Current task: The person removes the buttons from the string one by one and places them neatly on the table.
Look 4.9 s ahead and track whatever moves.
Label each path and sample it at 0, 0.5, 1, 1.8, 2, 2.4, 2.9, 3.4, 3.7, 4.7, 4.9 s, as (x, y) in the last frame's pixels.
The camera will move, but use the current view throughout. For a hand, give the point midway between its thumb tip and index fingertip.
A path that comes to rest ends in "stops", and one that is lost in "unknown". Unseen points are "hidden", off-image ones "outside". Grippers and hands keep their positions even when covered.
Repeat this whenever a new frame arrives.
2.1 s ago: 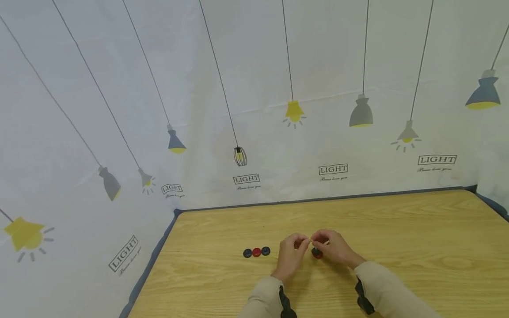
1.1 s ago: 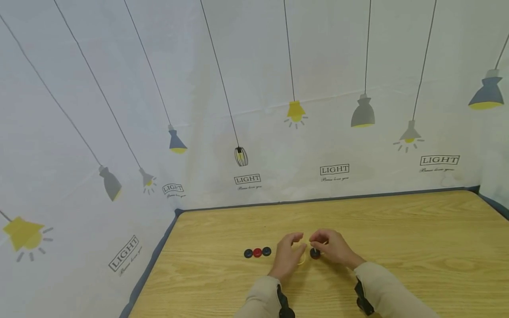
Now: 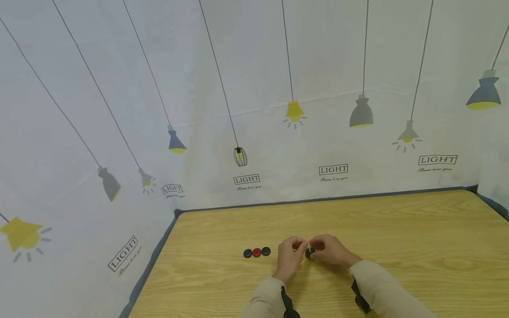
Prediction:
yellow string: (305, 251) (305, 251) (304, 254) (300, 259) stops
left hand: (306, 238) (305, 239) (303, 241) (299, 243) (298, 243) (298, 244) (297, 243) (295, 242) (295, 243) (298, 240) (299, 243)

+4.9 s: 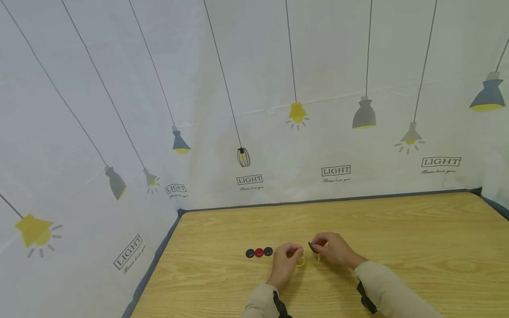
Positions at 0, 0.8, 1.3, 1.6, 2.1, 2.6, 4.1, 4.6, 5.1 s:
yellow string: (301, 260) (310, 248) (305, 261) (305, 249) (304, 249) (304, 248) (312, 263) stops
black button: (312, 247) (307, 246) (302, 247) (297, 247) (290, 247) (280, 247) (248, 252) (238, 253) (240, 254)
red button: hidden hidden (315, 255) (321, 256) (329, 257) (335, 257) (343, 255) stops
left hand: (301, 244) (307, 240) (303, 242) (298, 242) (291, 242) (282, 242) (252, 247) (242, 247) (243, 248)
right hand: (309, 242) (307, 242) (308, 243) (313, 244) (320, 244) (327, 244) (335, 244) stops

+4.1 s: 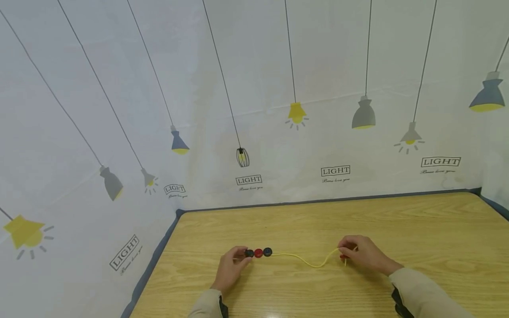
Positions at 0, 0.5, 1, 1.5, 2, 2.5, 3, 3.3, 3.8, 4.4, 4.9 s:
yellow string: (312, 264) (313, 264) (313, 263) (313, 263) (313, 264) (314, 264) (318, 261) (322, 249) (322, 252) (318, 263) (319, 266)
red button: (343, 256) (346, 257) (346, 256) (346, 256) (345, 256) (339, 253) (331, 254) (327, 251) (325, 250) stops
left hand: (251, 248) (241, 248) (242, 249) (242, 248) (250, 245) (289, 245) (315, 242) (319, 243) (321, 241) (313, 245) (315, 245)
right hand: (335, 244) (338, 244) (338, 244) (338, 245) (337, 243) (330, 242) (322, 242) (320, 240) (317, 241) (318, 238) (315, 241)

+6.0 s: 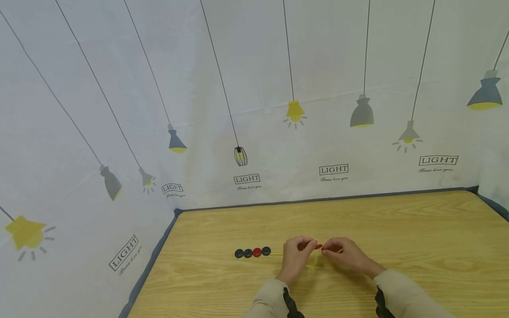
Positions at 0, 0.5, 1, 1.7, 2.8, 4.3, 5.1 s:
yellow string: (316, 257) (314, 258) (314, 260) (310, 263) (317, 269) (309, 248) (309, 252)
red button: (319, 246) (320, 246) (319, 248) (322, 241) (319, 247) (273, 245) (254, 254)
left hand: (314, 237) (316, 236) (316, 237) (310, 239) (318, 242) (275, 240) (258, 250)
right hand: (319, 245) (316, 242) (316, 240) (320, 238) (318, 242) (340, 243) (350, 245)

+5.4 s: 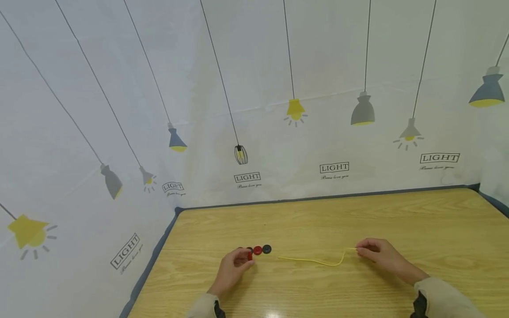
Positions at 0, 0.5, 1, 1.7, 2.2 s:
red button: (250, 255) (234, 255) (228, 254) stops
left hand: (254, 251) (238, 250) (233, 249) stops
right hand: (351, 244) (356, 245) (359, 248) stops

